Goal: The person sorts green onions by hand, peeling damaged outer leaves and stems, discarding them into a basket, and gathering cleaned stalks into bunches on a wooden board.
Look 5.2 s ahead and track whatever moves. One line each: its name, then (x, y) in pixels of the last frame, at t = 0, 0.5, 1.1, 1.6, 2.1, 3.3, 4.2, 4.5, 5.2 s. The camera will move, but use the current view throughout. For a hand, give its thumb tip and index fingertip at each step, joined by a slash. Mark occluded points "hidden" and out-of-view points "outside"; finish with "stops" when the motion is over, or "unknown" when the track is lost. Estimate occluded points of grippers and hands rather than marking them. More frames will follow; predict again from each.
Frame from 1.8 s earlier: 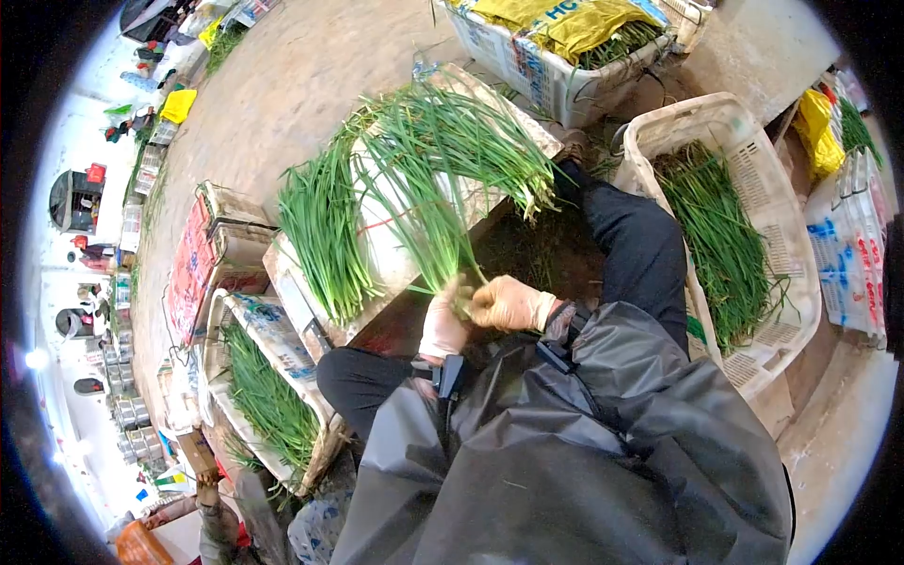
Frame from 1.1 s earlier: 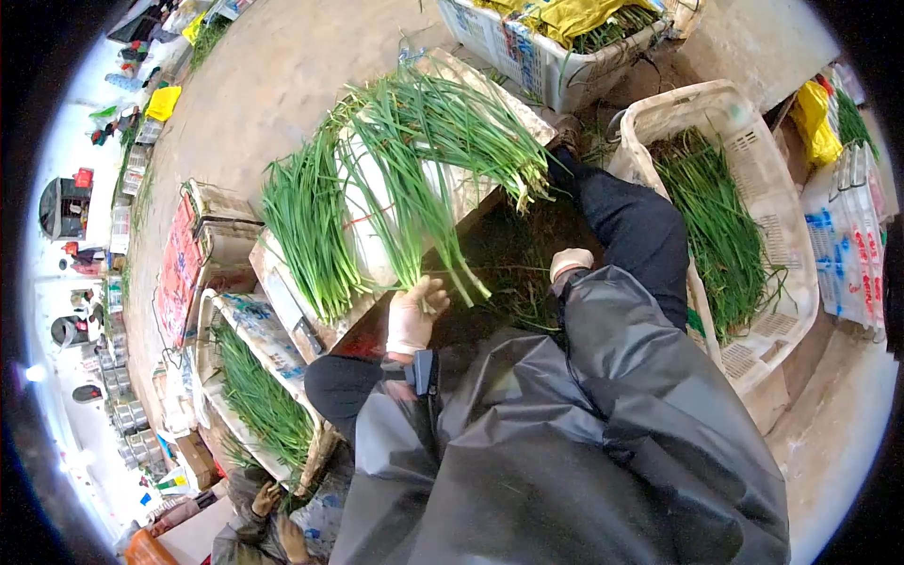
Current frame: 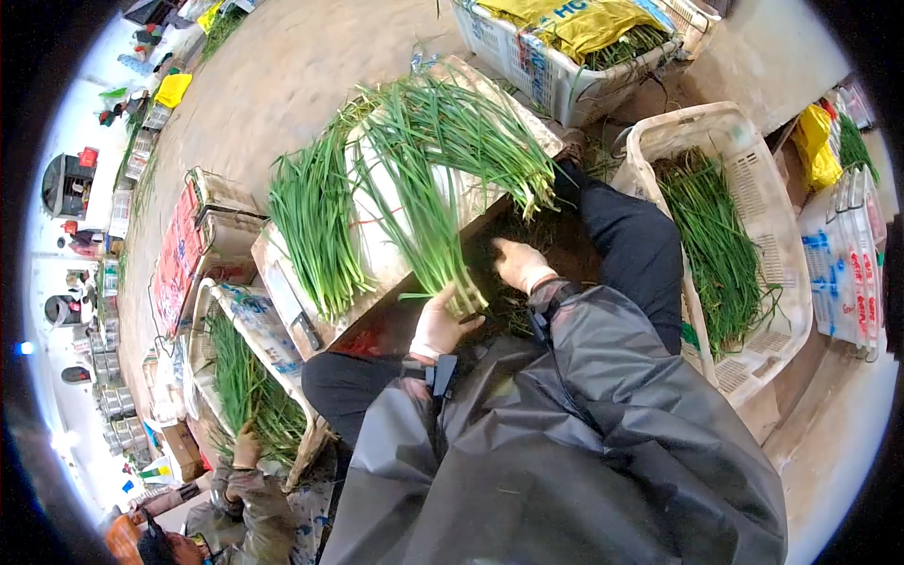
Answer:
bunch of cleaned green onions: (427, 229) (425, 227) (422, 227) (420, 228) (406, 226) (451, 213) (408, 205) (423, 195) (402, 209)
bunch of untrimmed green onions: (484, 138) (484, 138) (484, 138) (484, 138) (484, 138) (484, 138) (470, 142) (456, 167) (458, 152)
left hand: (450, 284)/(462, 287) (465, 296)/(460, 293) (462, 298)/(461, 290) (454, 294)/(456, 295) (439, 288)/(439, 293) (471, 310)/(463, 303) (464, 244)/(463, 248) (481, 238)/(481, 239) (464, 251)/(458, 246)
right hand: (500, 258)/(498, 241) (501, 276)/(501, 274) (509, 288)/(510, 285) (456, 232)/(461, 227) (514, 292)/(514, 286) (475, 270)/(467, 275) (511, 201)/(526, 178) (496, 213)/(504, 191) (510, 186)/(513, 161)

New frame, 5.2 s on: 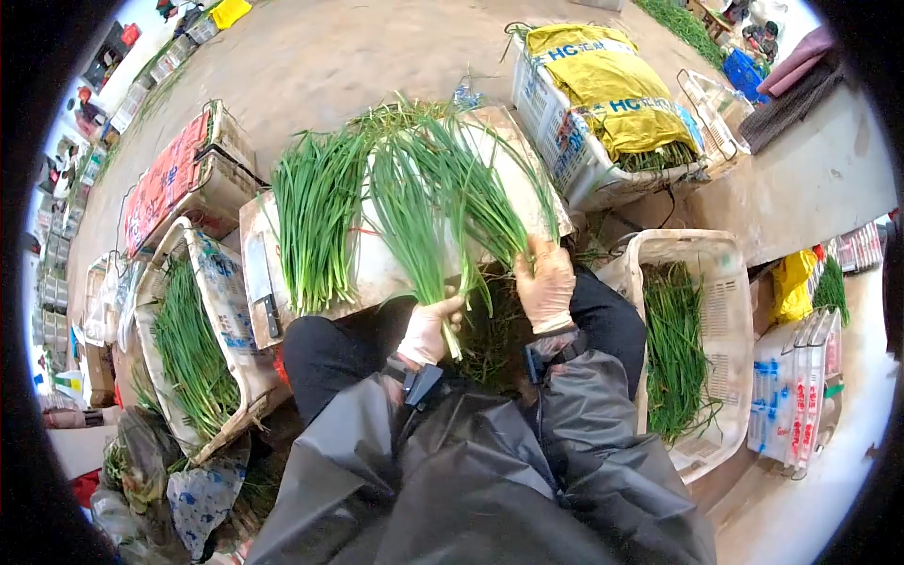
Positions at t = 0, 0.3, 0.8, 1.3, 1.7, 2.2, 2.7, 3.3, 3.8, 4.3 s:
bunch of cleaned green onions: (414, 237) (412, 237) (416, 230) (399, 224) (384, 229) (390, 233) (404, 238) (416, 242) (408, 233) (394, 227)
left hand: (458, 298)/(451, 291) (458, 307)/(455, 302) (455, 295)/(451, 294) (432, 275)/(442, 280) (422, 282)/(424, 283) (427, 290)/(428, 290) (438, 302)/(438, 296) (449, 310)/(453, 301) (445, 296)/(445, 289) (431, 277)/(434, 276)
right hand: (522, 255)/(534, 234) (461, 301)/(459, 302) (465, 314)/(468, 311) (502, 373)/(504, 368) (501, 365)/(502, 356) (465, 301)/(475, 291) (459, 264)/(464, 264) (448, 329)/(459, 318) (463, 363)/(472, 363) (519, 259)/(548, 247)

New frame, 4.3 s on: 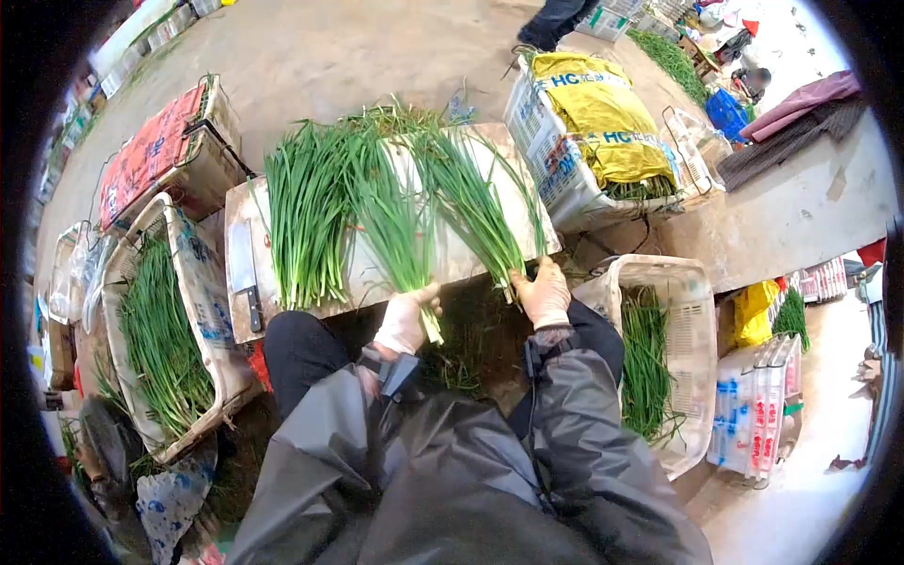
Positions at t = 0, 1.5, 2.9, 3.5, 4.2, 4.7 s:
bunch of cleaned green onions: (400, 229) (421, 237) (407, 234) (418, 239) (423, 247) (404, 242)
bunch of untrimmed green onions: (476, 209) (459, 226) (473, 243) stops
left hand: (432, 283)/(434, 281) (454, 307)/(455, 297) (438, 289)/(449, 288) (448, 302)/(451, 294) (447, 321)/(451, 314) (425, 321)/(430, 302)
right hand: (514, 272)/(541, 263) (481, 296)/(479, 299) (508, 280)/(521, 274) (440, 336)/(453, 335) (467, 233)/(470, 233) (494, 361)/(481, 335)

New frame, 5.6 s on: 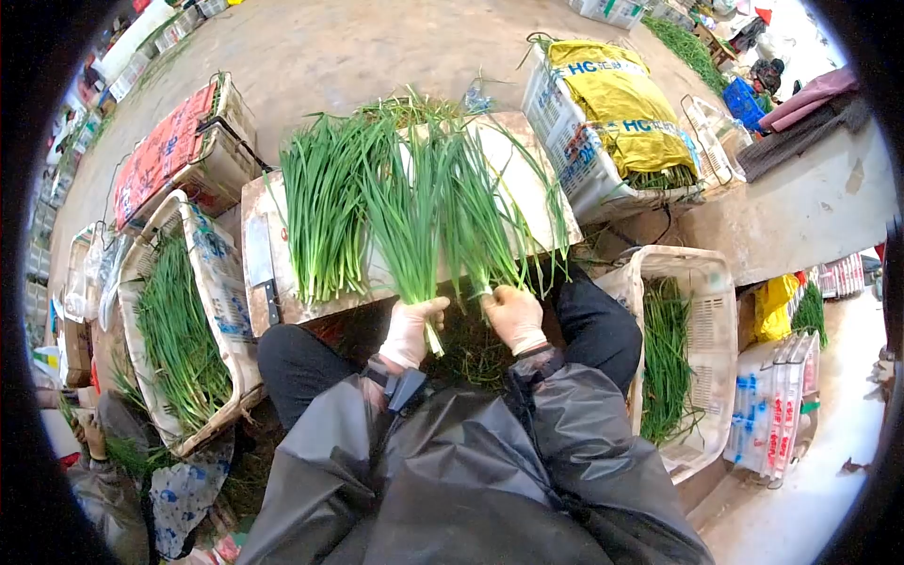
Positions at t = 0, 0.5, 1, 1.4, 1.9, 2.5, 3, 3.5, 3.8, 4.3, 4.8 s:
bunch of cleaned green onions: (405, 233) (419, 234) (417, 234) (423, 232) (420, 228) (449, 232) (426, 228) (439, 231) (423, 228) (411, 223) (423, 232)
left hand: (443, 301)/(438, 297) (452, 294)/(448, 293) (456, 292)/(450, 293) (460, 290)/(455, 288) (457, 288)/(458, 291) (470, 301)/(470, 292) (456, 289)/(460, 288) (467, 298)/(463, 297) (453, 287)/(453, 284) (445, 280)/(445, 279) (454, 294)/(460, 288)
right hand: (482, 293)/(496, 297) (500, 293)/(513, 300) (463, 307)/(476, 301) (461, 310)/(471, 314) (492, 361)/(487, 344) (468, 323)/(468, 318) (496, 360)/(501, 351) (469, 332)/(473, 329) (482, 299)/(503, 298) (489, 297)/(485, 303) (476, 305)/(467, 307)

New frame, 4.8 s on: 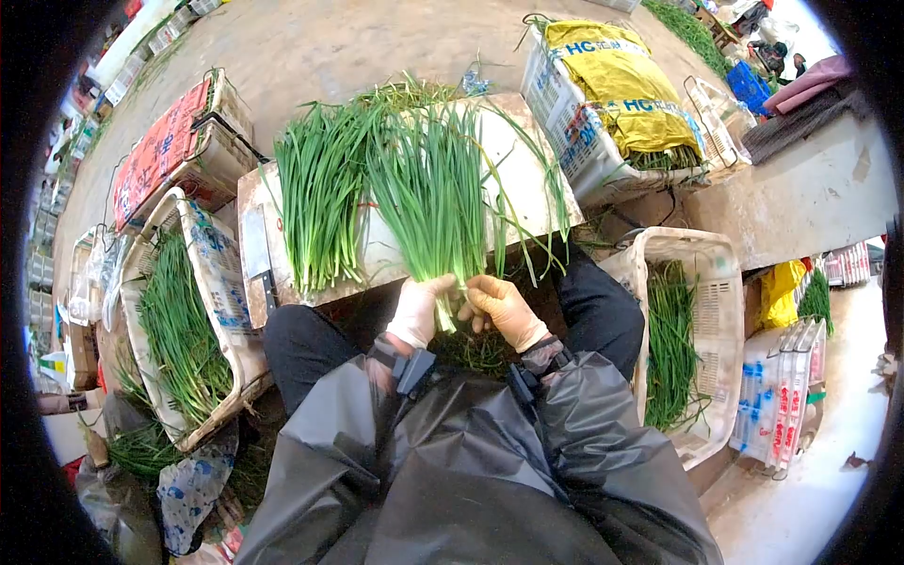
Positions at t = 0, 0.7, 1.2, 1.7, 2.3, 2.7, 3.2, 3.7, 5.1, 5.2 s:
bunch of cleaned green onions: (417, 216) (419, 215) (432, 215) (431, 219) (441, 214) (400, 207) (416, 218) (424, 221) (429, 231) (403, 218)
bunch of untrimmed green onions: (460, 212) (465, 208) (465, 208) (472, 208) (492, 201) (503, 196) (526, 212) stops
left hand: (450, 279)/(456, 272) (447, 276)/(450, 278) (446, 281)/(458, 283) (439, 286)/(449, 287) (418, 280)/(429, 292) (381, 296)/(392, 302) (398, 281)/(409, 290) (406, 285)/(419, 293) (430, 310)/(437, 291) (421, 300)/(422, 280)
right hand: (471, 290)/(463, 292) (474, 364)/(480, 353) (459, 314)/(470, 313) (463, 281)/(488, 259) (528, 234)/(528, 231) (554, 221)/(551, 228) (465, 295)/(456, 269) (440, 286)/(438, 280) (592, 210)/(585, 211) (620, 212)/(631, 206)

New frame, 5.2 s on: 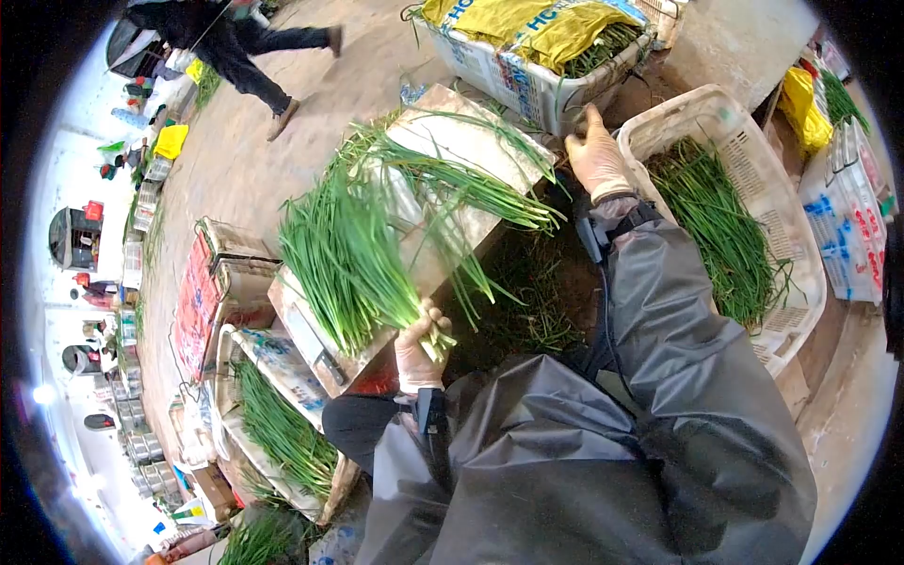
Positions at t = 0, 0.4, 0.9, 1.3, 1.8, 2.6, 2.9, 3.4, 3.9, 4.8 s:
bunch of cleaned green onions: (376, 261) (395, 258) (412, 251) (410, 232) (420, 239) (419, 241) (423, 246) (413, 249) (416, 243) (424, 238)
bunch of untrimmed green onions: (480, 191) (480, 191) (480, 191) (477, 185) (477, 192) (460, 191) (446, 181) (470, 205) (470, 205) (464, 220)
left hand: (426, 319)/(422, 300) (446, 316)/(441, 312) (456, 293)/(462, 296) (461, 291)/(462, 279) (462, 300)/(465, 276) (466, 299)/(469, 285) (470, 307)/(471, 294) (456, 315)/(458, 305) (460, 302)/(467, 297) (472, 288)/(479, 283)
right hand: (571, 131)/(580, 118) (488, 299)/(506, 304) (473, 327)/(474, 318) (530, 235)/(537, 207) (525, 236)/(530, 236) (494, 228)/(501, 218) (449, 190)/(448, 162) (484, 105)/(484, 108) (521, 213)/(536, 204) (505, 263)/(506, 273)

